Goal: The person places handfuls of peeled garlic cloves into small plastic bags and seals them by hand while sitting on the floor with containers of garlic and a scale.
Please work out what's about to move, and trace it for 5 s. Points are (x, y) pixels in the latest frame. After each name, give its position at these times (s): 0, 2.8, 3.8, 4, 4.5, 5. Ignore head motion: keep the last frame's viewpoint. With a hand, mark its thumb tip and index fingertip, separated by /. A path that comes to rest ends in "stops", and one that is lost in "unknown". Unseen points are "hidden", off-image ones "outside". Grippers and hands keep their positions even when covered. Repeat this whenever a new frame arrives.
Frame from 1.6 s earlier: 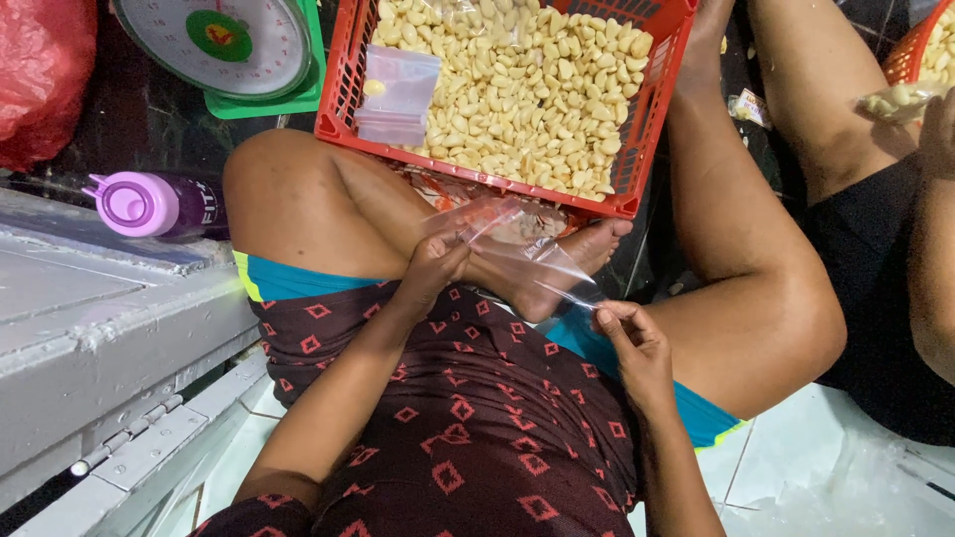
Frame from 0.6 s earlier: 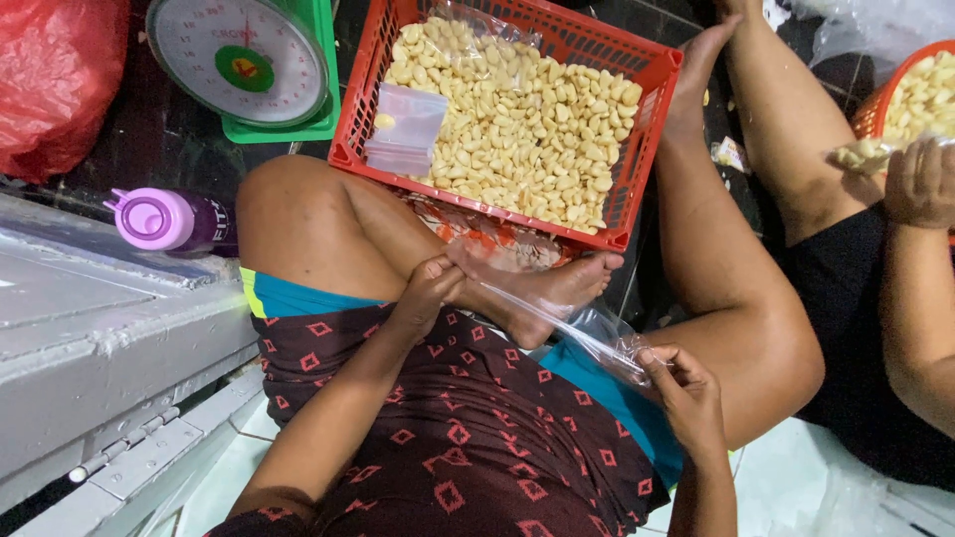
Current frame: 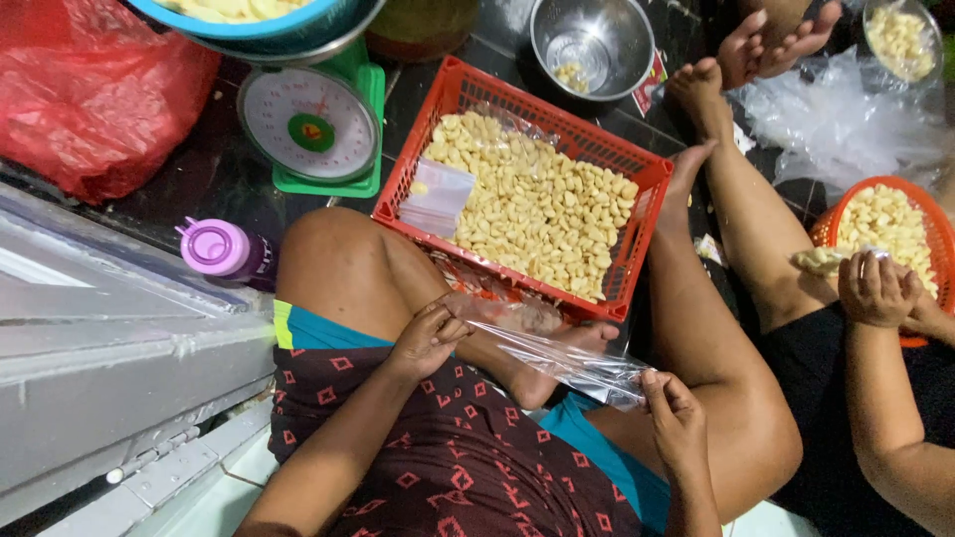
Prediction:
small clear plastic bag: (560, 359) outside (599, 416) (522, 301) (493, 288) (665, 328)
left hand: (454, 308)/(455, 314) (461, 384)/(466, 390) (476, 352)/(481, 356) (477, 347)/(481, 353) (484, 343)/(487, 355) (485, 359)/(489, 364)
right hand: (650, 378)/(634, 386) outside (615, 392)/(609, 392) (563, 269)/(563, 274) (520, 288)/(521, 287) (732, 297)/(742, 297)

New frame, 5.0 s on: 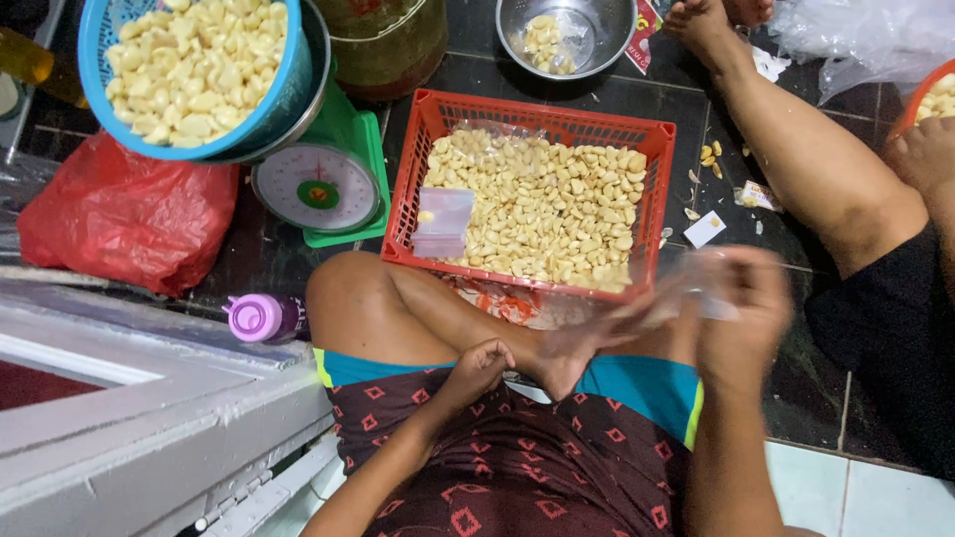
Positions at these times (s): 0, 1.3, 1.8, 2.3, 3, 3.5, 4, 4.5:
small clear plastic bag: (642, 306) (532, 331) (512, 351) (510, 315) (500, 264) (481, 238) stops
left hand: (506, 360)/(511, 364) (496, 355)/(506, 359) (492, 364)/(487, 374) (503, 338)/(485, 340) (508, 278)/(503, 280) (492, 254)/(488, 253) (489, 249)/(488, 251) (494, 253)/(498, 251)
right hand: (700, 262)/(711, 259) (529, 361)/(523, 350) (549, 356)/(537, 347) (525, 298)/(528, 287) (522, 288)/(534, 293) (577, 179)/(579, 176) (546, 236)/(556, 201) (560, 252)/(557, 238)

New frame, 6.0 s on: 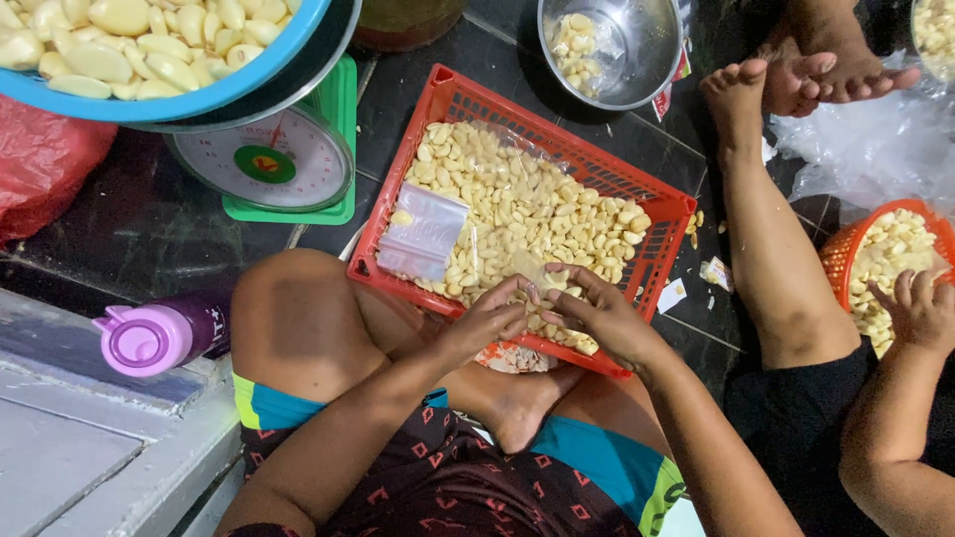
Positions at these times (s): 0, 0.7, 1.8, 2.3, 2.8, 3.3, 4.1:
small clear plastic bag: (530, 280) (533, 289) (535, 297) (532, 294) (522, 307) (530, 298) (533, 305)
single peeled garlic clove: (401, 218) (401, 218) (401, 218) (401, 218) (401, 218) (420, 192) hidden
left hand: (522, 307)/(541, 300) (521, 307)/(531, 307) (522, 314)/(534, 315) (522, 313)/(541, 311) (534, 322)/(512, 343) (537, 321)/(528, 335) (530, 349)/(535, 356)
right hand: (552, 296)/(547, 270) (577, 229)/(576, 208) (601, 267)/(582, 261) (563, 307)/(551, 282) (438, 216)/(429, 205) (432, 203)/(430, 187) (539, 242)/(541, 221)

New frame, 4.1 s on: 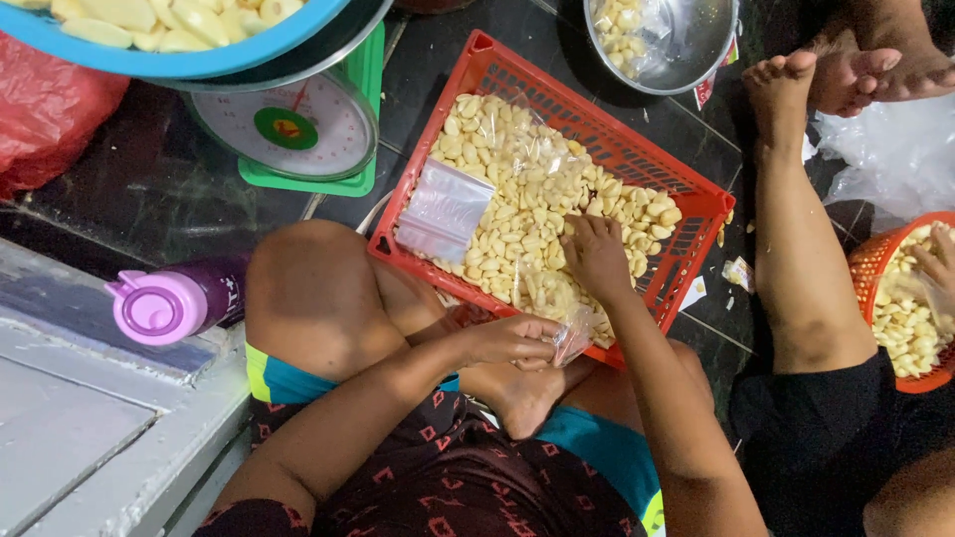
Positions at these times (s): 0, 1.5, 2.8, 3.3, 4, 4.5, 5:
handful of peeled garlic cloves: hidden (603, 298) (582, 339) hidden hidden hidden hidden
handful of peeled garlic cloves: hidden hidden hidden hidden hidden (641, 321) (584, 343)
left hand: (551, 355)/(556, 363) (546, 357)/(553, 364) (550, 360)/(564, 367) (546, 350)/(554, 359) (544, 357)/(551, 364) (545, 358)/(554, 367) (560, 365)/(571, 375)
right hand: (564, 242)/(568, 220) (597, 305)/(591, 291) (591, 351)/(579, 334) (599, 309)/(588, 298) (547, 249)/(555, 228) (655, 299)/(642, 280) (594, 329)/(585, 316)

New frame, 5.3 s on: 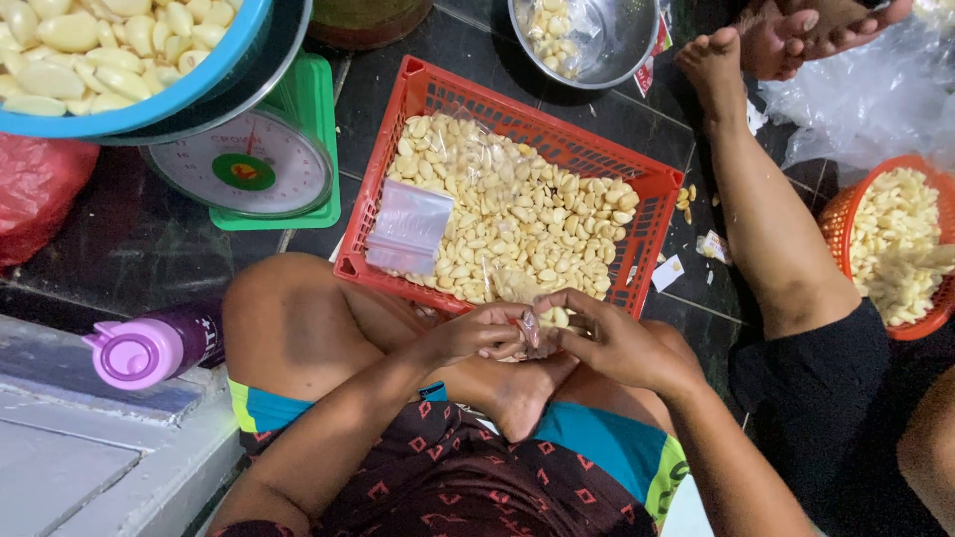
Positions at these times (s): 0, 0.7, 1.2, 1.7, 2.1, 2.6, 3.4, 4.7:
small clear plastic bag: (522, 304) (514, 302) (521, 302) (524, 302) (516, 295) (519, 298) (512, 304) (487, 381)
left hand: (521, 340)/(537, 339) (522, 341)/(547, 331) (520, 341)/(536, 340) (515, 344)/(526, 345) (513, 340)/(524, 341) (514, 342)/(530, 339) (511, 331)/(527, 329) (487, 362)/(501, 342)
right hand: (560, 332)/(547, 308) (566, 319)/(542, 284) (562, 325)/(555, 276) (530, 238)/(538, 203) (526, 269)/(527, 246) (571, 310)/(572, 280) (539, 330)/(530, 279) (541, 460)/(525, 444)

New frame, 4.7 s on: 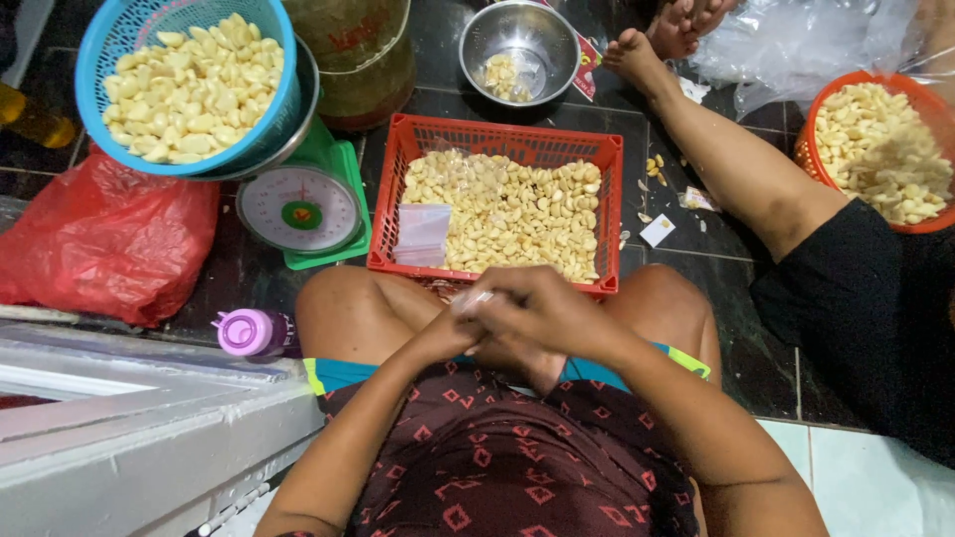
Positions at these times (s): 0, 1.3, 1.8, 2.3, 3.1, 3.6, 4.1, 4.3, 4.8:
small clear plastic bag: (472, 304) (511, 337) (514, 340) (559, 325) (533, 314) (523, 318) (531, 322) (530, 340) (532, 334)
left hand: (491, 321)/(500, 303) (499, 342)/(510, 358) (513, 343)/(514, 359) (547, 370)/(547, 388) (533, 336)/(540, 351) (534, 348)/(549, 355) (524, 361)/(550, 361) (521, 374)/(545, 379) (527, 369)/(531, 383)
right hand: (486, 302)/(476, 298) (559, 355)/(544, 360) (577, 384)/(570, 390) (546, 316)/(546, 326) (553, 355)/(544, 335) (538, 353)/(551, 339) (557, 355)/(565, 353) (557, 378)/(561, 371) (555, 373)/(561, 357)

